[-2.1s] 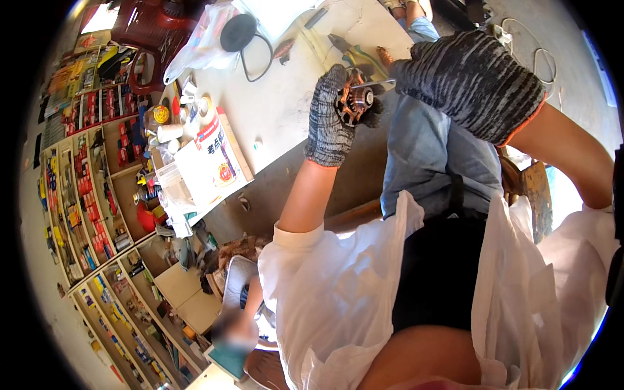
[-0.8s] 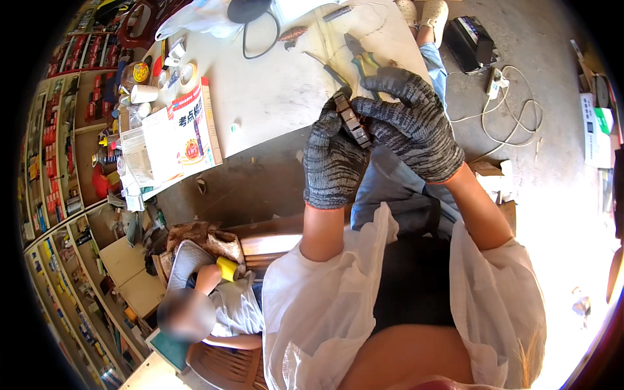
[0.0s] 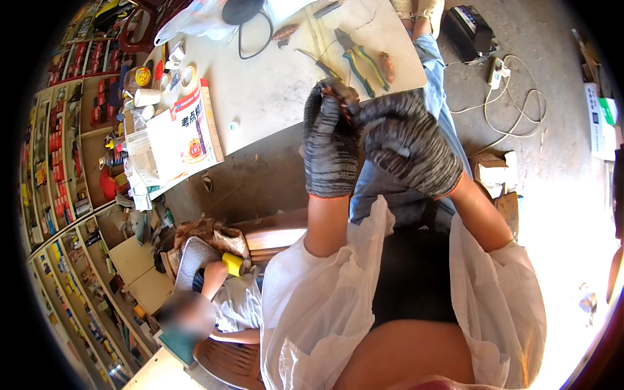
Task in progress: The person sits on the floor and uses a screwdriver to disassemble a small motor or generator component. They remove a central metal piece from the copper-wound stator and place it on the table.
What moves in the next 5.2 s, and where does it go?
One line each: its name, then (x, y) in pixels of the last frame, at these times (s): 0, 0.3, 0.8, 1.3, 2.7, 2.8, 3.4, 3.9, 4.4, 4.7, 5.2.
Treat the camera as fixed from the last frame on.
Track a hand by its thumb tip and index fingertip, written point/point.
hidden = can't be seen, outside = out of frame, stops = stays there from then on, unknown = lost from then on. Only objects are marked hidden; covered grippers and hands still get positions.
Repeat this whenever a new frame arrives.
copper-wound motor armature: (342, 102) (338, 110) (342, 116) (362, 130) (328, 117) (330, 113) (308, 92) (298, 94) (311, 88) (303, 97) (303, 97)
left hand: (330, 101)/(332, 86) (301, 104)/(341, 95) (307, 110)/(356, 94) (350, 128)/(360, 109) (320, 108)/(336, 99) (326, 109)/(335, 97) (319, 91)/(311, 83) (302, 97)/(289, 93) (309, 98)/(294, 86) (307, 100)/(290, 86) (396, 93)/(395, 79)
right hand: (380, 152)/(376, 139) (393, 146)/(388, 123) (449, 100)/(433, 81) (474, 85)/(454, 68) (389, 131)/(388, 117) (387, 131)/(386, 122) (380, 112)/(378, 120) (411, 76)/(406, 74) (418, 66)/(429, 53) (424, 74)/(421, 62) (421, 81)/(406, 66)

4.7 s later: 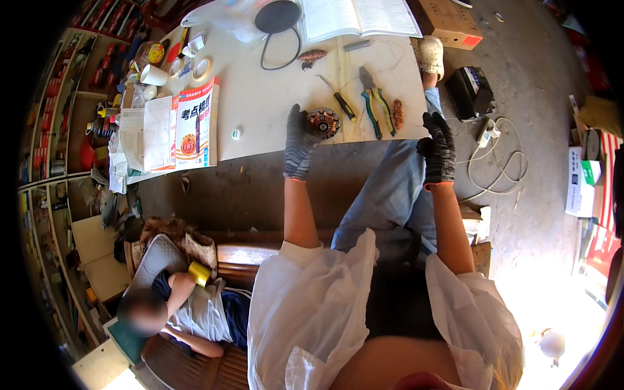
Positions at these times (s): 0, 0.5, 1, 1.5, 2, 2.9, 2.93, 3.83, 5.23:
copper wire bundle: (398, 114) (398, 114) (398, 114) hidden hidden (400, 112) (400, 112) (385, 133) (374, 156)
left hand: (317, 127)/(304, 109) (403, 140)/(406, 127) (362, 138)/(365, 129) (386, 155)/(379, 139) (374, 152)/(367, 135) (362, 142)/(365, 132) (363, 141)/(366, 131) (374, 144)/(374, 136) (361, 139)/(360, 133)
right hand: (430, 127)/(429, 115) (430, 134)/(420, 118) (454, 122)/(440, 101) (391, 95)/(396, 82) (369, 92)/(372, 79) (398, 122)/(408, 113) (400, 122)/(408, 114) (388, 147)/(388, 133) (375, 157)/(380, 153)

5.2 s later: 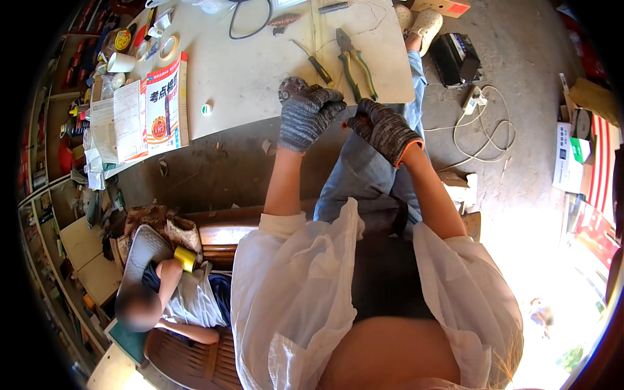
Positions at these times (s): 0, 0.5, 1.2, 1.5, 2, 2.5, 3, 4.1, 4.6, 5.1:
copper-wound motor armature: (292, 90) (292, 90) hidden hidden hidden (310, 80) (334, 103) (328, 91) (367, 120) (363, 125)
copper wire bundle: (353, 123) (346, 95) (343, 114) (340, 95) (339, 82) (338, 71) (364, 76) (346, 169) (363, 85) (357, 164)
left hand: (339, 105)/(337, 98) (343, 122)/(343, 112) (331, 105)/(336, 96) (328, 88)/(334, 77) (325, 78)/(329, 70) (324, 88)/(292, 64) (340, 120)/(328, 92) (307, 89)/(290, 79) (351, 126)/(307, 103) (341, 126)/(327, 106)
right hand: (355, 123)/(360, 119) (349, 104)/(349, 92) (347, 106)/(342, 110) (337, 92)/(335, 101) (343, 65)/(349, 62) (328, 84)/(330, 65) (376, 69)/(361, 76) (360, 155)/(354, 139) (374, 87)/(383, 75) (363, 144)/(351, 124)

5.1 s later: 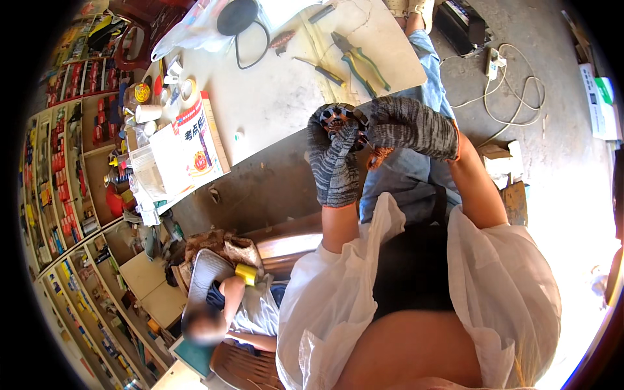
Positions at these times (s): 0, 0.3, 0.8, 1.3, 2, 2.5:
copper-wound motor armature: (342, 125) (338, 123) (342, 118) (342, 116) (366, 121) (367, 124)
copper wire bundle: (378, 157) (377, 144) (373, 121) (388, 127) (403, 74) (389, 71)
left hand: (352, 126)/(337, 110) (358, 122)/(321, 111) (336, 122)/(326, 107) (361, 128)/(326, 109) (378, 134)/(358, 105) (368, 133)/(363, 106)
right hand: (380, 137)/(364, 120) (374, 116)/(377, 101) (377, 108)/(386, 93) (386, 112)/(394, 103) (408, 66)/(391, 58) (389, 46)/(385, 67)

